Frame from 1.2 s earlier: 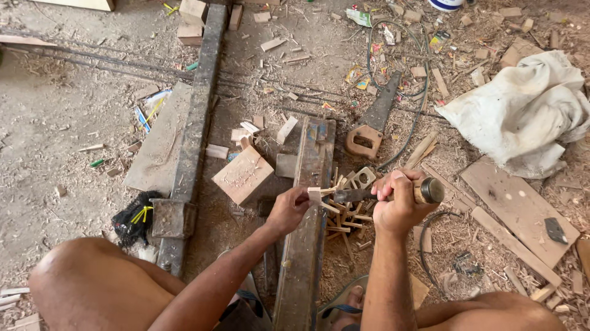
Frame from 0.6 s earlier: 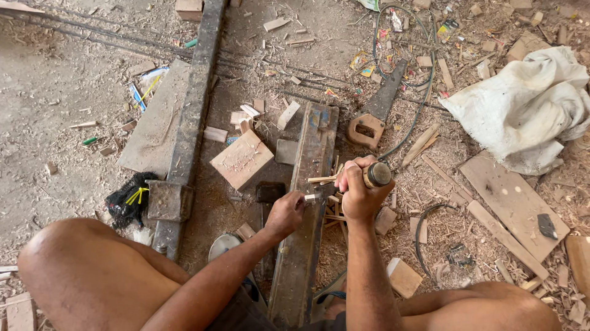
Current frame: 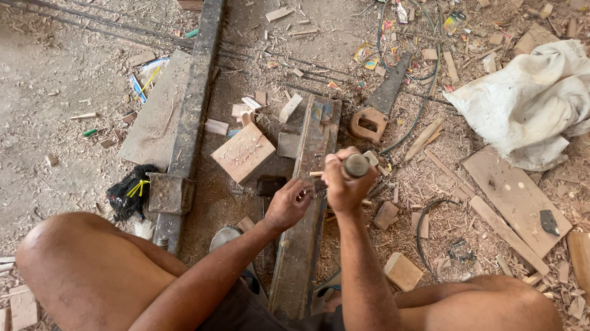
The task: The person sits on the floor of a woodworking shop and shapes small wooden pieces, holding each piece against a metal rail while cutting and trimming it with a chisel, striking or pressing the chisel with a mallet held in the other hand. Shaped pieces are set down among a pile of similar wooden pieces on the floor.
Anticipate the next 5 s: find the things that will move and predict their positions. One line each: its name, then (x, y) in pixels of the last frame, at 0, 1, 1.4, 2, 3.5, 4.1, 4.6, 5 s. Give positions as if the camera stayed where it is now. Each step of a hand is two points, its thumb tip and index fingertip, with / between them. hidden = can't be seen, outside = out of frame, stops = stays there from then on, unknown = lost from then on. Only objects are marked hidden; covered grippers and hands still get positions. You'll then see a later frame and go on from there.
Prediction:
wood-handled chisel: (339, 176) (355, 162) (337, 167) (346, 172) (353, 174) (341, 172) (342, 169) (347, 173)
right hand: (331, 159)/(328, 168) (355, 139)/(350, 147) (332, 149)/(329, 157) (338, 154)/(337, 162) (353, 155)/(351, 165) (337, 155)/(333, 163) (335, 152)/(333, 160) (332, 154)/(330, 162)

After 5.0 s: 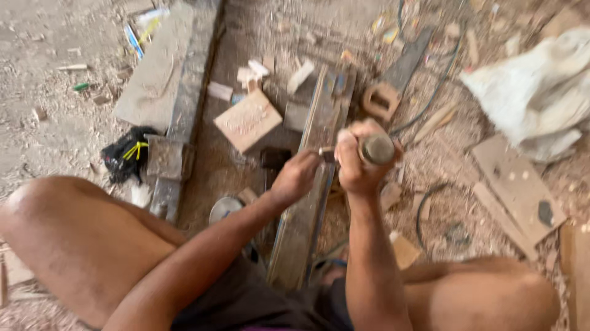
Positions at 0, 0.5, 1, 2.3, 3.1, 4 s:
wood-handled chisel: (356, 153) (340, 150) (401, 156) (394, 170) (389, 161) (399, 161)
small flat wood piece: (252, 85) (252, 85) (252, 85) (268, 74) (316, 160) (332, 160)
left hand: (310, 172)/(317, 168) (304, 169)/(311, 165) (309, 150)/(308, 137) (262, 78)/(260, 78) (303, 165)/(312, 156) (326, 169)/(322, 154)
right hand: (342, 131)/(339, 140) (334, 137)/(331, 145) (420, 140)/(417, 150) (408, 154)/(406, 158) (405, 142)/(400, 148) (415, 143)/(416, 146)

